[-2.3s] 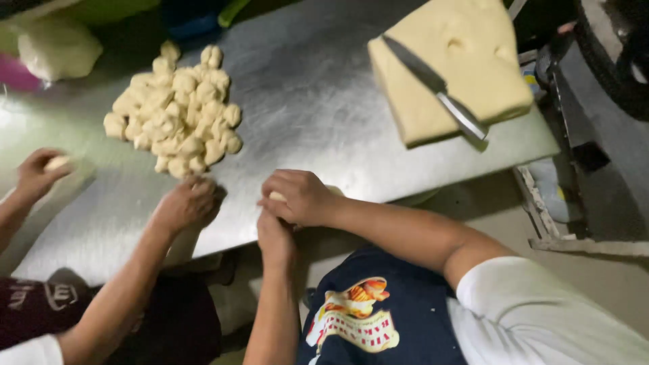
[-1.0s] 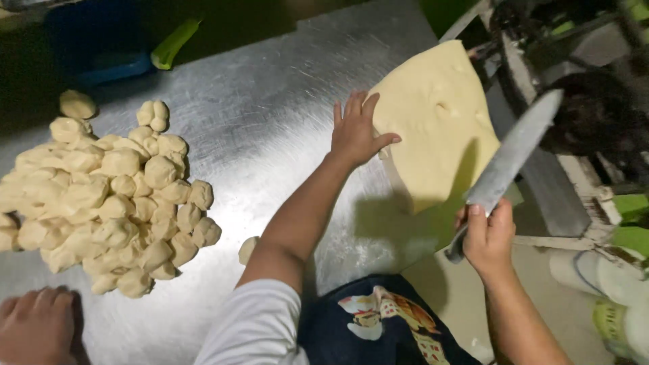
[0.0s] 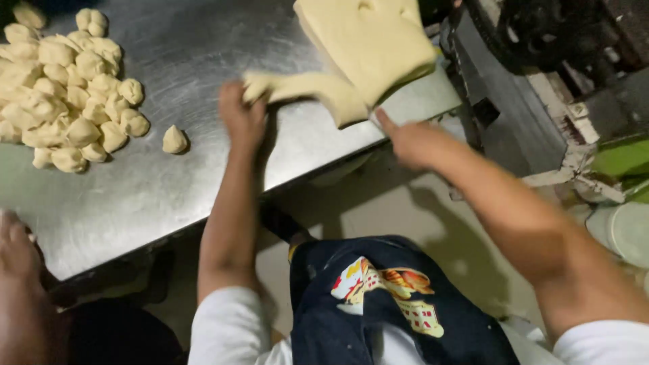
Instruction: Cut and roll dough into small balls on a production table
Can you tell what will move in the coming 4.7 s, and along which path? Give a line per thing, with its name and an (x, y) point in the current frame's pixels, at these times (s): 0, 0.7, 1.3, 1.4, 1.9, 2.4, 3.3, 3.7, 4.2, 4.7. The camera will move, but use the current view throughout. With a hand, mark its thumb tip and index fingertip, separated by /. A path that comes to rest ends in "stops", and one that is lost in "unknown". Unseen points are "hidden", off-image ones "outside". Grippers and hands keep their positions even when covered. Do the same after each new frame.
steel kitchen knife: (375, 118) (382, 42) stops
long strip of dough: (309, 89) (281, 153) (255, 102) (255, 102) (269, 123) (245, 73) (263, 135) (270, 139) (202, 204) (218, 221)
small dough ball: (174, 140) (181, 148) outside outside hidden hidden hidden hidden hidden hidden
left hand: (263, 93)/(252, 94) (195, 155)/(178, 140) (133, 205)/(78, 205) (135, 205)/(87, 209) (292, 164)/(277, 138) (235, 45)/(205, 25) (256, 155)/(241, 159) (277, 136)/(273, 133) (171, 191)/(216, 188) (174, 216)/(187, 214)
right hand: (402, 146)/(382, 115) (360, 88)/(360, 54) (236, 45)/(249, 16) (238, 42)/(256, 19) (307, 173)/(300, 144) (252, 57)/(263, 32) (322, 149)/(313, 117) (325, 147)/(320, 125) (185, 238)/(181, 206) (125, 196)/(138, 185)

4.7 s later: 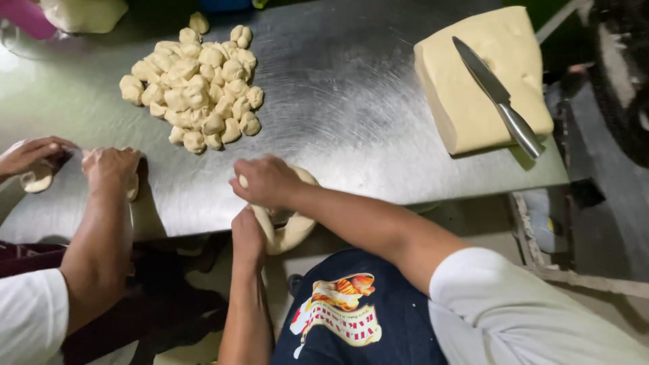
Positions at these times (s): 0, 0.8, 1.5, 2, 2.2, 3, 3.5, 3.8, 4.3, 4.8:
long strip of dough: (289, 228) (267, 226) (257, 215) (306, 195) (278, 191) (262, 222) (256, 194) (287, 184) (240, 211) (252, 226)
left hand: (252, 211)/(262, 211) (214, 192)/(231, 190) (213, 189)/(235, 182) (287, 193)/(299, 202) (182, 196)/(211, 179) (230, 192)/(248, 205) (198, 150)/(226, 145) (287, 182)/(297, 192) (186, 173)/(208, 167) (203, 190)/(231, 181)
right hand: (228, 186)/(238, 180) (210, 223)/(208, 198) (195, 199)/(206, 179) (203, 171)/(193, 125) (234, 203)/(225, 197) (160, 170)/(158, 115) (202, 193)/(193, 164) (190, 149)/(182, 101) (172, 209)/(173, 183) (166, 178)/(177, 165)

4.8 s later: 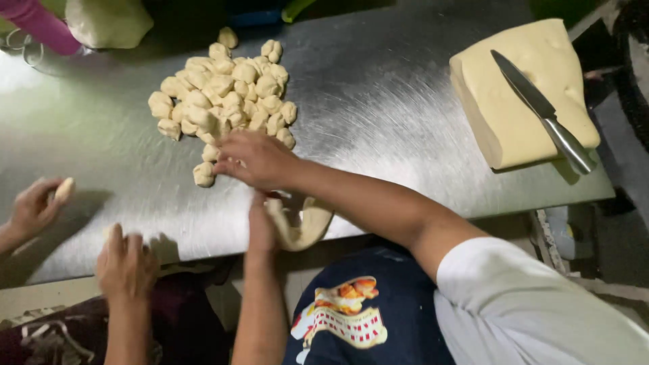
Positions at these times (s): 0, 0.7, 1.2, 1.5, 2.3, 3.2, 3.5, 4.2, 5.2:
long strip of dough: (302, 225) (301, 198) (275, 213) (270, 217) (305, 210) (264, 212) (391, 187) (279, 209) (291, 170)
left hand: (254, 189)/(279, 179) (278, 202)/(274, 205) (198, 188)/(224, 162) (237, 185)/(251, 176) (272, 197)/(279, 189) (254, 183)/(267, 174) (382, 187)/(374, 181) (247, 180)/(265, 175) (279, 166)/(291, 166)
right hand: (221, 177)/(229, 163) (242, 170)/(246, 150) (212, 196)/(226, 187) (226, 203)/(225, 185) (257, 199)/(255, 182) (241, 220)/(227, 193) (244, 151)/(240, 119) (260, 208)/(247, 194) (268, 165)/(275, 159)

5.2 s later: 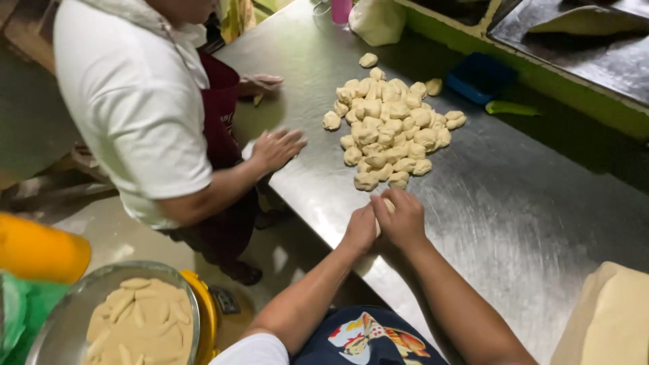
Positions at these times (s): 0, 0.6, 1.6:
long strip of dough: (382, 215) (341, 258) hidden
left hand: (378, 205)/(385, 213) (356, 230)/(362, 237) (387, 238)/(366, 208)
right hand: (373, 197)/(381, 197) (396, 225)/(423, 195) outside

